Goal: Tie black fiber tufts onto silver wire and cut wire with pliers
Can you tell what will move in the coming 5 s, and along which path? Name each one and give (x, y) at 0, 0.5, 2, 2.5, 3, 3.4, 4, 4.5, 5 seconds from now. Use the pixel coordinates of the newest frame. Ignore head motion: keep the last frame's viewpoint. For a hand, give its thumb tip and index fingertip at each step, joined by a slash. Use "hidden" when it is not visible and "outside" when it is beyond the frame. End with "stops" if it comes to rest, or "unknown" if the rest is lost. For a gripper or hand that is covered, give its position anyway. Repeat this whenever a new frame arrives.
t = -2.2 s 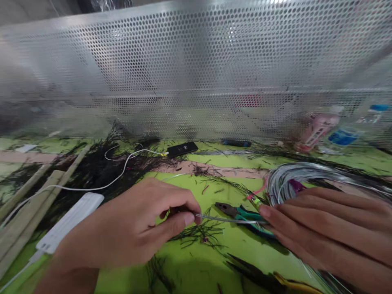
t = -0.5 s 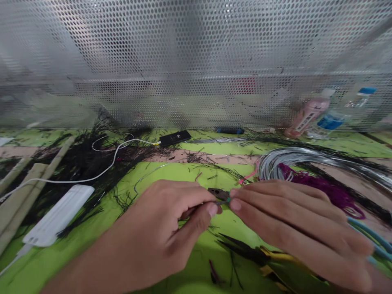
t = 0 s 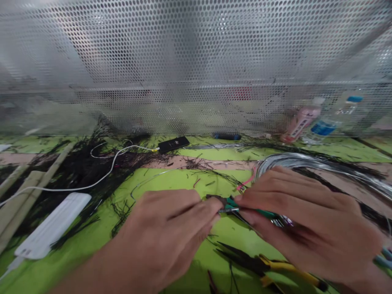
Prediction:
silver wire loop: (228, 211) (228, 212) (211, 198) (220, 202) (219, 206) (220, 210) (220, 210) (224, 206) (215, 206)
left hand: (210, 217)/(220, 211) (211, 218)/(221, 218) (184, 200)/(194, 185) (216, 209)/(207, 215) (210, 213)/(205, 217) (214, 214)/(199, 232) (216, 216)/(214, 221) (215, 211)/(215, 218) (212, 210)/(192, 231)
right hand: (245, 202)/(240, 211) (243, 207)/(238, 220) (225, 202)/(242, 214) (223, 199)/(228, 212) (235, 213)/(226, 216) (247, 222)/(224, 219) (234, 210)/(225, 209) (229, 207)/(224, 216) (238, 222)/(219, 219)

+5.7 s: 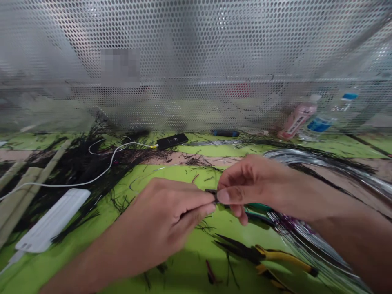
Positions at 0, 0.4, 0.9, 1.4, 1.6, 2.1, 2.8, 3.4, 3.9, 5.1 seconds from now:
silver wire loop: (216, 202) (209, 183) (203, 185) (201, 186) (200, 189) (205, 188) (204, 187) (205, 186) (199, 186) (218, 202)
left hand: (213, 203)/(201, 221) (199, 190)/(188, 206) (202, 190)/(183, 207) (195, 191)/(162, 209) (196, 191)/(161, 208) (202, 193)/(187, 209) (199, 191)/(174, 211) (201, 189)/(188, 204) (195, 192)/(164, 212) (202, 202)/(202, 204)
right hand: (211, 199)/(226, 215) (229, 195)/(219, 197) (211, 183)/(212, 193) (224, 190)/(206, 183) (225, 203)/(208, 191) (204, 186)/(214, 199) (235, 204)/(214, 194) (209, 189)/(210, 200) unknown

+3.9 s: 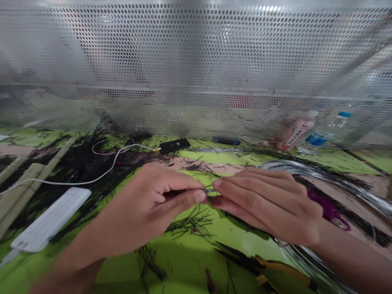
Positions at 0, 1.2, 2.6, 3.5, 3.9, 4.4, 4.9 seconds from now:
silver wire loop: (210, 190) (227, 207) (220, 212) (228, 221) (232, 211) (236, 135) hidden
green-handled pliers: (229, 212) (229, 212) (229, 212) (229, 212) (229, 212) (248, 234) outside
left hand: (205, 196)/(176, 213) (211, 206)/(210, 209) (211, 214)/(209, 221) (206, 241)/(205, 229) (211, 217)/(218, 204) (203, 145)/(211, 133) unknown

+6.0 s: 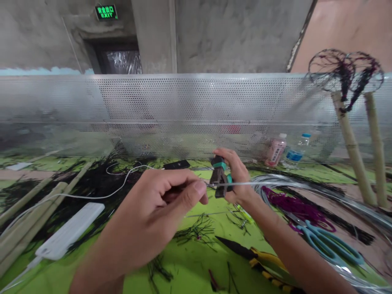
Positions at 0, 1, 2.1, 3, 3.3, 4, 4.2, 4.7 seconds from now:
silver wire loop: (217, 185) (217, 185) (222, 194) (224, 181) (220, 165) (215, 173) (218, 176) (219, 179)
green-handled pliers: (221, 172) (214, 162) (214, 159) (217, 168) (216, 172) (216, 165) (217, 165) (214, 168)
left hand: (210, 185)/(205, 212) (195, 175)/(194, 208) (203, 190)/(193, 221) (206, 178)/(212, 209) (208, 172)/(210, 192) (204, 170)/(206, 199) (205, 174)/(207, 204) (206, 176)/(206, 209)
right hand: (214, 182)/(213, 154) (211, 163)/(210, 135) (212, 150)/(204, 128) (209, 174)/(204, 156) (217, 182)/(202, 161) (212, 172)/(205, 151) (215, 170)/(205, 150) (215, 170)/(204, 155)

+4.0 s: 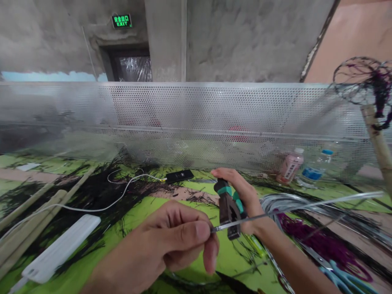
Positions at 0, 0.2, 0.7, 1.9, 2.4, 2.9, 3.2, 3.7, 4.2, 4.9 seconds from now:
silver wire loop: (228, 225) (232, 231) (233, 239) (230, 208) (226, 204) (229, 215) (227, 216) (225, 211) (236, 234) (245, 229)
green-handled pliers: (228, 203) (229, 205) (226, 209) (228, 205) (229, 204) (231, 206) (229, 205) (228, 204) (232, 210) (237, 207)
left hand: (213, 221)/(215, 264) (214, 228)/(217, 276) (217, 234)/(214, 288) (206, 214)/(213, 252) (205, 214)/(211, 243) (205, 222)/(215, 257) (205, 220)/(214, 261) (207, 216)/(210, 257) (223, 237)/(223, 282) (229, 234)/(238, 267)
right hand: (221, 202)/(213, 175) (225, 201)/(214, 175) (224, 202)/(212, 181) (230, 211)/(218, 187) (228, 211)/(221, 190) (229, 211)/(218, 185) (225, 208)/(217, 184) (223, 209)/(217, 185) (226, 211)/(217, 185) (227, 207)/(220, 184)

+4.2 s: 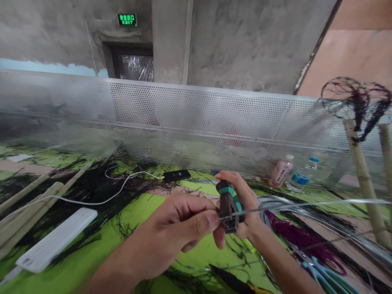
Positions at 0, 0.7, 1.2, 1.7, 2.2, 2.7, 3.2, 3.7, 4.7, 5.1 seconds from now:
silver wire loop: (234, 215) (242, 213) (238, 208) (240, 207) (245, 216) (246, 218) (244, 215) (235, 203) (240, 201) (240, 199)
green-handled pliers: (229, 203) (233, 201) (237, 197) (235, 200) (235, 202) (233, 198) (233, 203) (232, 199) (228, 208) (228, 206)
left hand: (224, 216)/(222, 254) (228, 215)/(234, 245) (230, 210)/(239, 236) (234, 209)/(247, 238) (233, 216)/(247, 246) (233, 220)/(241, 255) (229, 214)/(237, 248) (225, 205)/(229, 232) (218, 212)/(216, 233) (217, 210)/(216, 230)
right hand: (223, 204)/(217, 180) (224, 201)/(219, 180) (227, 199)/(222, 184) (229, 202)/(221, 186) (225, 198)/(216, 183) (224, 191)/(219, 178) (222, 189)/(217, 179) (227, 193)/(222, 183) (220, 211)/(210, 198) (213, 210)/(207, 205)

